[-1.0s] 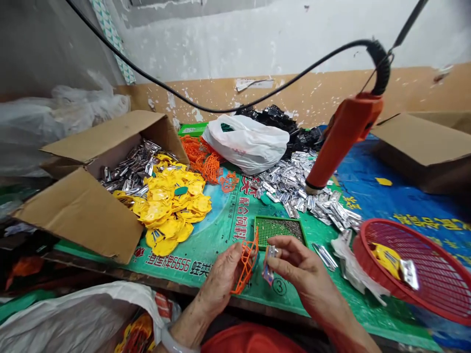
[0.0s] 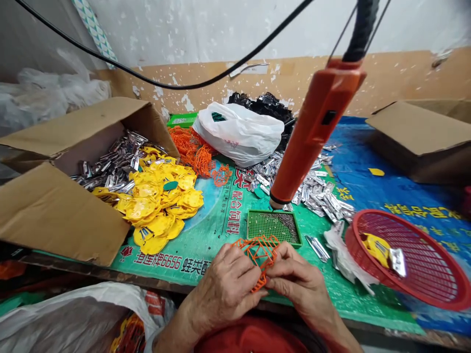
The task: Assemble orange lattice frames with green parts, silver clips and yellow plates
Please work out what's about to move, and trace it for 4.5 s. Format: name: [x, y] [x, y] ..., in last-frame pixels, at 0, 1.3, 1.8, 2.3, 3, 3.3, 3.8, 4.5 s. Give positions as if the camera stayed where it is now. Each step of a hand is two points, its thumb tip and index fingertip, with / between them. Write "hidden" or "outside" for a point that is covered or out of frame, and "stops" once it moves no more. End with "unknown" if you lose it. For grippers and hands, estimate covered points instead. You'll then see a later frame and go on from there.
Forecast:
orange lattice frame with green part: [258, 255] [264, 267] [260, 264] [256, 262] [257, 259] [256, 260] [256, 262] [255, 266]
left hand: [265, 289]/[260, 281] [255, 292]/[251, 296] [251, 293]/[250, 299] [244, 283]/[249, 289] [252, 281]/[254, 286] [252, 280]/[255, 285] [245, 280]/[252, 285] [244, 286]/[253, 286]
right hand: [268, 282]/[265, 280] [275, 285]/[272, 299] [267, 287]/[259, 290] [275, 282]/[266, 278] [275, 281]/[267, 274] [274, 282]/[266, 278] [273, 287]/[266, 282] [270, 290]/[262, 285]

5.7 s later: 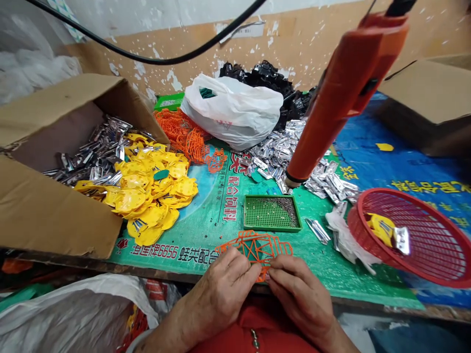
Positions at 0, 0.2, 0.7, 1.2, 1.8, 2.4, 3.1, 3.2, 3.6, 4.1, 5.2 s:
orange lattice frame with green part: [256, 250] [255, 250] [254, 250] [262, 254] [264, 253] [252, 253] [245, 270] [245, 266] [239, 267] [239, 263] [247, 265]
silver clip: hidden hidden hidden hidden hidden [255, 273] [252, 267] [252, 262] [240, 250] [238, 248] [246, 251]
orange electric screwdriver: [342, 100] [342, 100] [342, 100] [342, 100] [342, 100] [342, 100] [342, 100] [342, 100] [342, 100] [322, 93] [302, 152]
left hand: [252, 281]/[264, 269] [253, 280]/[263, 272] [247, 273]/[260, 274] [253, 282]/[268, 261] [258, 279]/[258, 287] [246, 271]/[248, 286] [250, 275]/[249, 288] [251, 272]/[250, 283] [243, 252]/[245, 258] [242, 247]/[244, 252] [249, 252]/[252, 255]
right hand: [274, 277]/[265, 275] [274, 277]/[264, 276] [265, 278]/[258, 276] [278, 282]/[270, 279] [276, 283]/[270, 277] [260, 277]/[258, 281] [251, 271]/[251, 276] [253, 266]/[252, 266] [270, 235]/[269, 224] [283, 117]/[289, 113] [264, 170]/[273, 166]

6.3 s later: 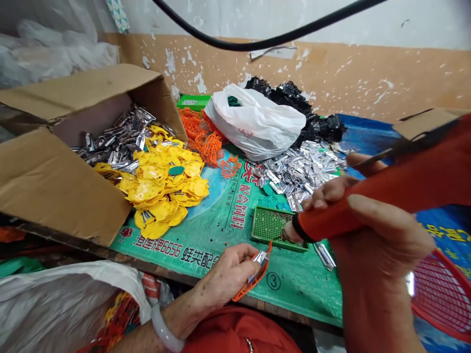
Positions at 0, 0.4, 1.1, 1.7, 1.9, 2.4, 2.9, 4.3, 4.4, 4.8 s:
orange electric screwdriver: [394, 191] [391, 212] [378, 207] [379, 223] [383, 224] [395, 229] [351, 180] [334, 179] [333, 179] [343, 175]
left hand: [263, 264]/[263, 267] [261, 267]/[266, 266] [264, 266]/[265, 269] [265, 269]/[263, 273] [268, 269]/[264, 276] [269, 268]/[263, 271] [255, 271]/[255, 270] [250, 264]/[250, 260] [250, 264]/[250, 260] [252, 264]/[254, 258]
right hand: [343, 195]/[359, 169] [336, 224]/[343, 182] [317, 225]/[329, 186] [299, 240]/[315, 194] [294, 243]/[310, 205] [296, 249]/[314, 203] [298, 188]/[307, 188] [287, 188]/[297, 187] [286, 187]/[297, 186] [293, 184]/[301, 185]

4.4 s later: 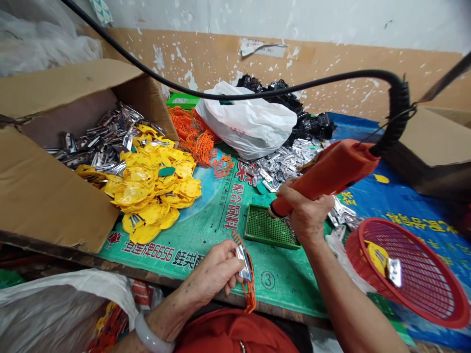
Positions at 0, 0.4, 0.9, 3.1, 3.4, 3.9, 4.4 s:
orange lattice frame with green part: [249, 276] [251, 276] [251, 278] [256, 280] [253, 276] [261, 267] [250, 257]
silver clip: [243, 263] [247, 262] [248, 262] [248, 261] [247, 266] [250, 264] [233, 249]
orange electric screwdriver: [325, 176] [334, 173] [374, 236] hidden [391, 225] [373, 189] [397, 123]
left hand: [244, 265]/[244, 261] [247, 265]/[248, 259] [249, 265]/[250, 259] [254, 263]/[251, 260] [250, 264]/[250, 262] [254, 268]/[256, 258] [237, 243]/[239, 227]
right hand: [279, 186]/[290, 185] [285, 183]/[294, 183] [343, 258]/[343, 201] unknown

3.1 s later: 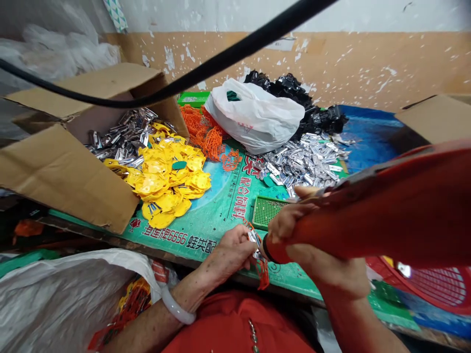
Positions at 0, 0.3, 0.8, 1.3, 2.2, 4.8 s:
orange lattice frame with green part: [262, 261] [260, 257] [267, 247] [257, 240] [212, 238] [214, 243]
silver clip: [255, 244] [254, 248] [256, 245] [241, 233] hidden hidden
orange electric screwdriver: hidden [384, 197] [373, 172] [359, 115] stops
left hand: [260, 246]/[258, 244] [257, 247]/[257, 245] [261, 247]/[263, 241] [245, 227]/[247, 213] [202, 217]/[219, 214] [205, 228]/[215, 230]

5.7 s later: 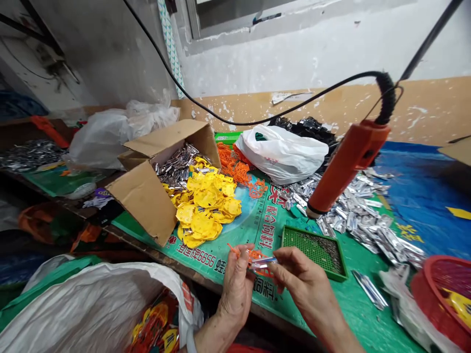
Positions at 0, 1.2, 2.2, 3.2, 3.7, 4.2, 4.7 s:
orange lattice frame with green part: [254, 264] [268, 256] [285, 272] [287, 280] [289, 283] [289, 288] [290, 288]
silver clip: hidden [270, 244] [279, 251] [281, 258] [283, 260] [286, 264] [287, 266]
silver clip: [263, 262] [275, 266] [287, 297] [284, 307] [286, 308] [288, 313] [293, 317]
left hand: [243, 249]/[250, 249] [250, 268]/[248, 245] [282, 299]/[284, 290] [283, 311]/[280, 296] [285, 311]/[284, 299] [282, 313]/[286, 303] [288, 315]/[288, 302]
right hand: [269, 264]/[270, 259] [284, 271]/[279, 274] [307, 305]/[298, 298] [309, 315]/[297, 314] [311, 320]/[299, 320] [313, 325]/[299, 324] [314, 320]/[296, 314]

